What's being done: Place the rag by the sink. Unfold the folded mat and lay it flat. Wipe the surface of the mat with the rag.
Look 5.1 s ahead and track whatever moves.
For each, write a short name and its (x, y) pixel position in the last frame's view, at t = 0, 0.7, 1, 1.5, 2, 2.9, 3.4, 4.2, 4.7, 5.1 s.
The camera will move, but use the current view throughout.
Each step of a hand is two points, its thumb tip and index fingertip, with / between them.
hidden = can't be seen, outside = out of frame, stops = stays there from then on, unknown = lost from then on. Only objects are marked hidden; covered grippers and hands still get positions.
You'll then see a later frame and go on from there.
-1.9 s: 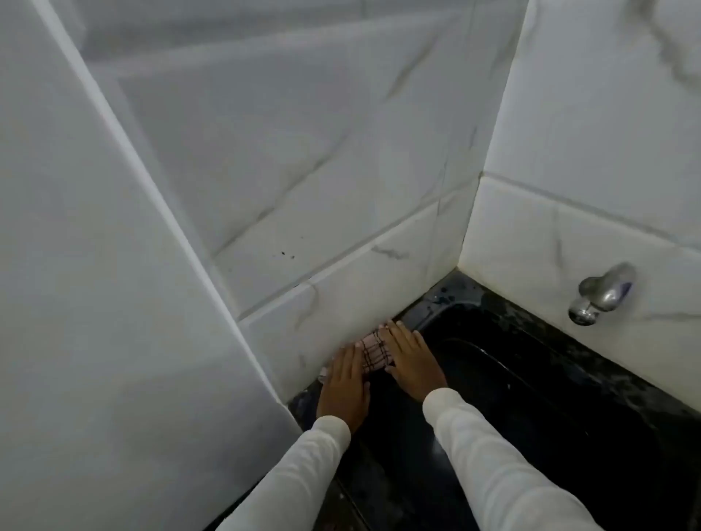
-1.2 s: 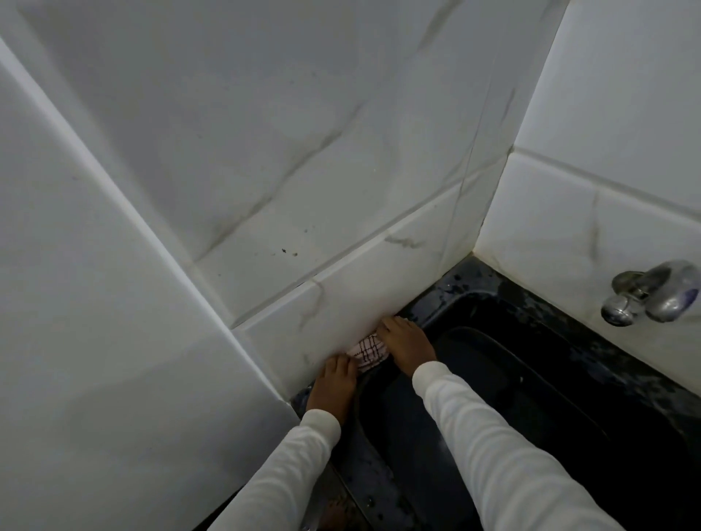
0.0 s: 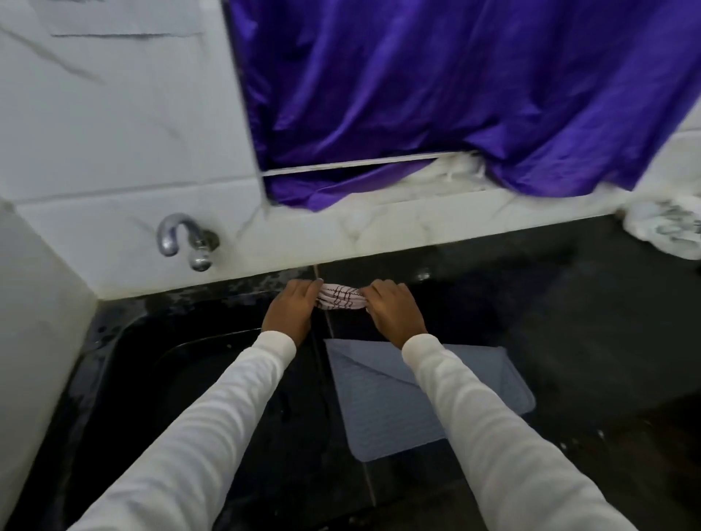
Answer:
checkered rag: (341, 297) (524, 326) (545, 345) (537, 349) (539, 343) (539, 343) (539, 343) (522, 341) (529, 342) (505, 330)
gray-blue silicone mat: (416, 396) (416, 396) (416, 396) (416, 396) (436, 386) (434, 377) (425, 370) stops
left hand: (302, 319)/(316, 287) (476, 318)/(504, 307) (523, 324)/(538, 316) (498, 333)/(515, 312) (355, 346)/(358, 315) (336, 336)/(340, 332) (337, 333)/(344, 326) (347, 344)/(336, 330) (347, 347)/(335, 331) (345, 350)/(334, 330)
right hand: (377, 312)/(368, 297) (546, 355)/(548, 340) (557, 378)/(561, 359) (547, 367)/(550, 357) (500, 372)/(485, 352) (492, 318)/(496, 331) (478, 316)/(487, 325) (523, 360)/(527, 332) (529, 349)/(523, 331) (486, 343)/(471, 312)

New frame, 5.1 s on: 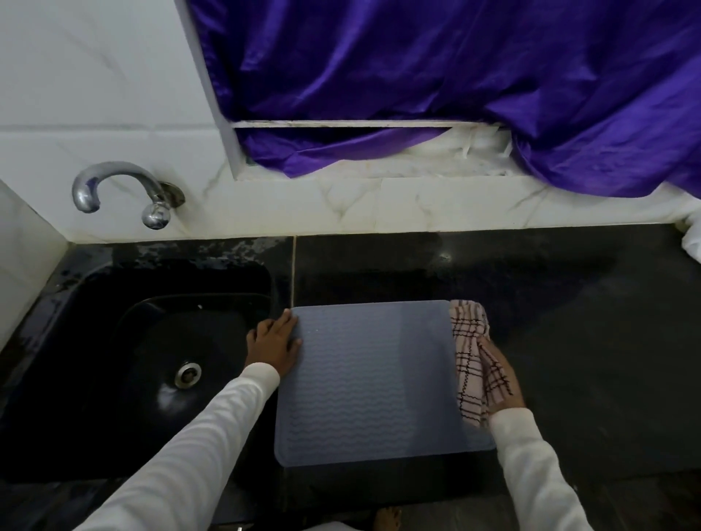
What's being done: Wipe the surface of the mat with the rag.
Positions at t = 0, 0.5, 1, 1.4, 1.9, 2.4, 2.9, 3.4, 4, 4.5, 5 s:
checkered rag: (474, 361) (293, 318) (295, 316) (295, 322) (340, 329) (297, 321) (341, 318) (389, 316) (320, 326) (371, 317) (450, 316)
left hand: (299, 340)/(294, 315) (286, 342)/(292, 319) (284, 342)/(291, 322) (288, 343)/(289, 322) (289, 342)/(289, 323) (290, 346)/(290, 321) (291, 339)/(289, 312) (297, 339)/(292, 312) (304, 337)/(298, 316) stops
right hand: (454, 367)/(442, 328) (298, 325)/(301, 307) (288, 341)/(290, 310) (298, 336)/(301, 316) (348, 329)/(342, 310) (298, 335)/(296, 310) (347, 327)/(344, 307) (394, 319)/(387, 302) (316, 337)/(305, 307) (373, 328)/(365, 306) (457, 326)/(450, 306)

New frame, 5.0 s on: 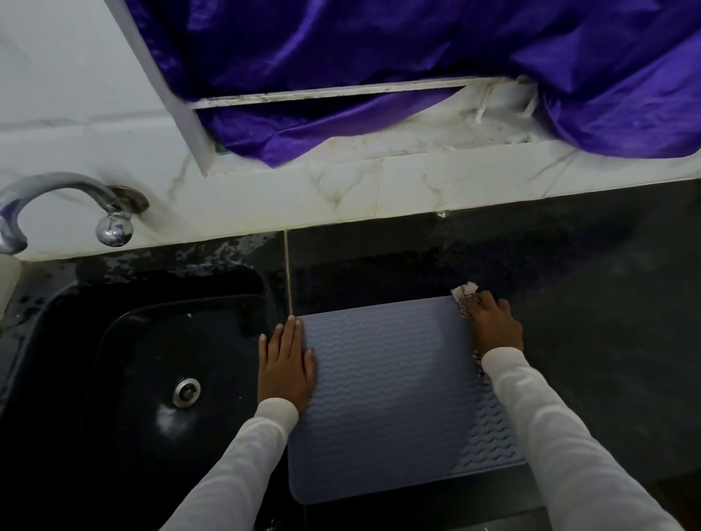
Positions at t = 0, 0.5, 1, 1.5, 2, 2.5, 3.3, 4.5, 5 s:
checkered rag: (470, 315) (371, 314) (326, 330) (406, 333) (471, 326) (432, 299) (347, 334) (475, 325) (294, 343)
right hand: (476, 324)/(467, 301) (374, 310)/(366, 296) (325, 350)/(314, 316) (402, 331)/(392, 300) (474, 319)/(459, 291) (434, 302)/(430, 282) (341, 329)/(342, 309) (469, 307)/(468, 295) (290, 337)/(291, 323)

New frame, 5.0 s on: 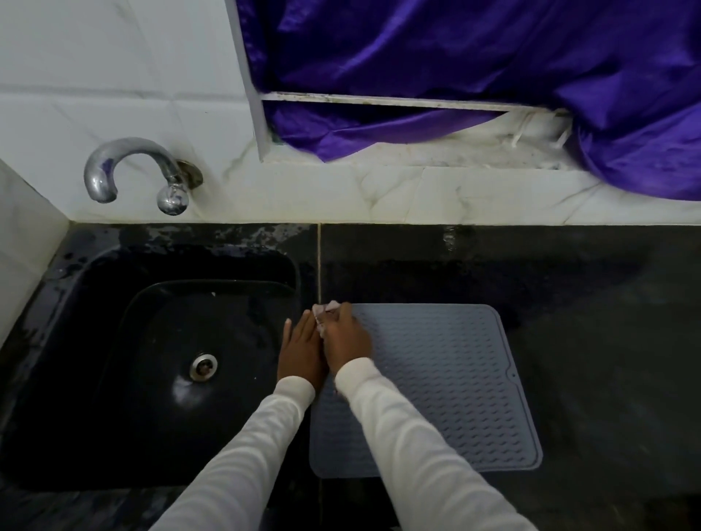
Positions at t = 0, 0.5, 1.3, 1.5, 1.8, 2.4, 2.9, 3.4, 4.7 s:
checkered rag: (325, 326) (347, 336) (498, 349) (495, 348) (425, 320) (331, 345) (417, 348) (500, 350) (378, 343)
right hand: (323, 320)/(323, 307) (345, 339)/(346, 308) (493, 332)/(491, 315) (502, 336)/(496, 313) (430, 316)/(422, 297) (332, 337)/(335, 309) (421, 332)/(419, 307) (501, 332)/(501, 321) (382, 330)/(380, 299)

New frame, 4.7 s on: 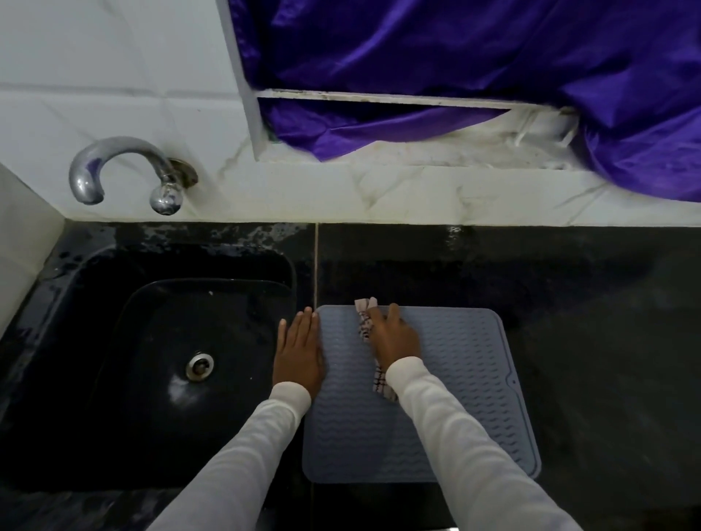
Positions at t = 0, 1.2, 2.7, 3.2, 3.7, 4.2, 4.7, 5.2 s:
checkered rag: (373, 346) (491, 350) (492, 366) (491, 365) (327, 364) (351, 367) (452, 363) (494, 365)
right hand: (378, 333)/(376, 301) (494, 330)/(501, 322) (493, 342)/(505, 335) (495, 345)/(505, 332) (332, 346)/(336, 321) (358, 352)/(358, 322) (454, 334)/(457, 326) (502, 346)/(505, 334)

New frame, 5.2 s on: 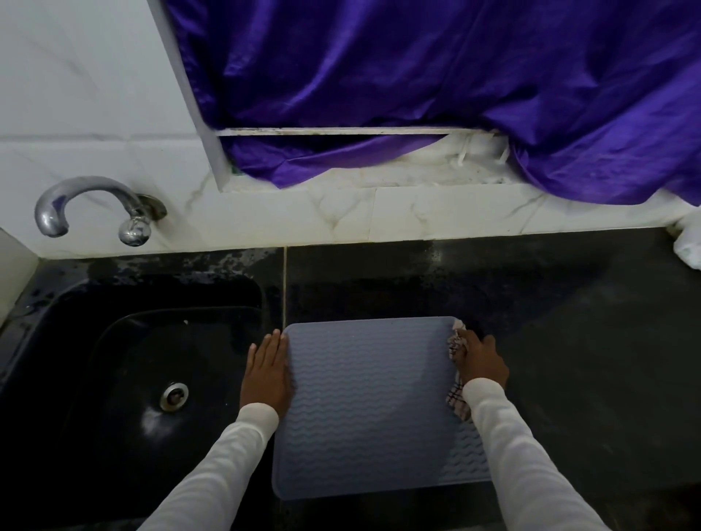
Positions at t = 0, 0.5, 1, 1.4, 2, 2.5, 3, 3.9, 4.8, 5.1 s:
checkered rag: (457, 368) (332, 371) (297, 382) (380, 383) (460, 380) (434, 351) (290, 388) (428, 385) (373, 352) (292, 372)
left hand: (291, 368)/(281, 333) (289, 372)/(280, 337) (286, 368)/(279, 336) (288, 373)/(281, 335) (283, 365)/(279, 336) (290, 380)/(280, 340) (284, 377)/(280, 354) (284, 363)/(280, 336) (283, 360)/(280, 336) (284, 373)/(279, 348)
right hand: (462, 348)/(465, 337) (331, 354)/(334, 332) (304, 366)/(304, 341) (371, 351)/(392, 342) (460, 347)/(466, 333) (437, 341)/(443, 336) (292, 377)/(297, 351) (422, 358)/(436, 340) (384, 354)/(385, 326) (300, 382)/(302, 349)

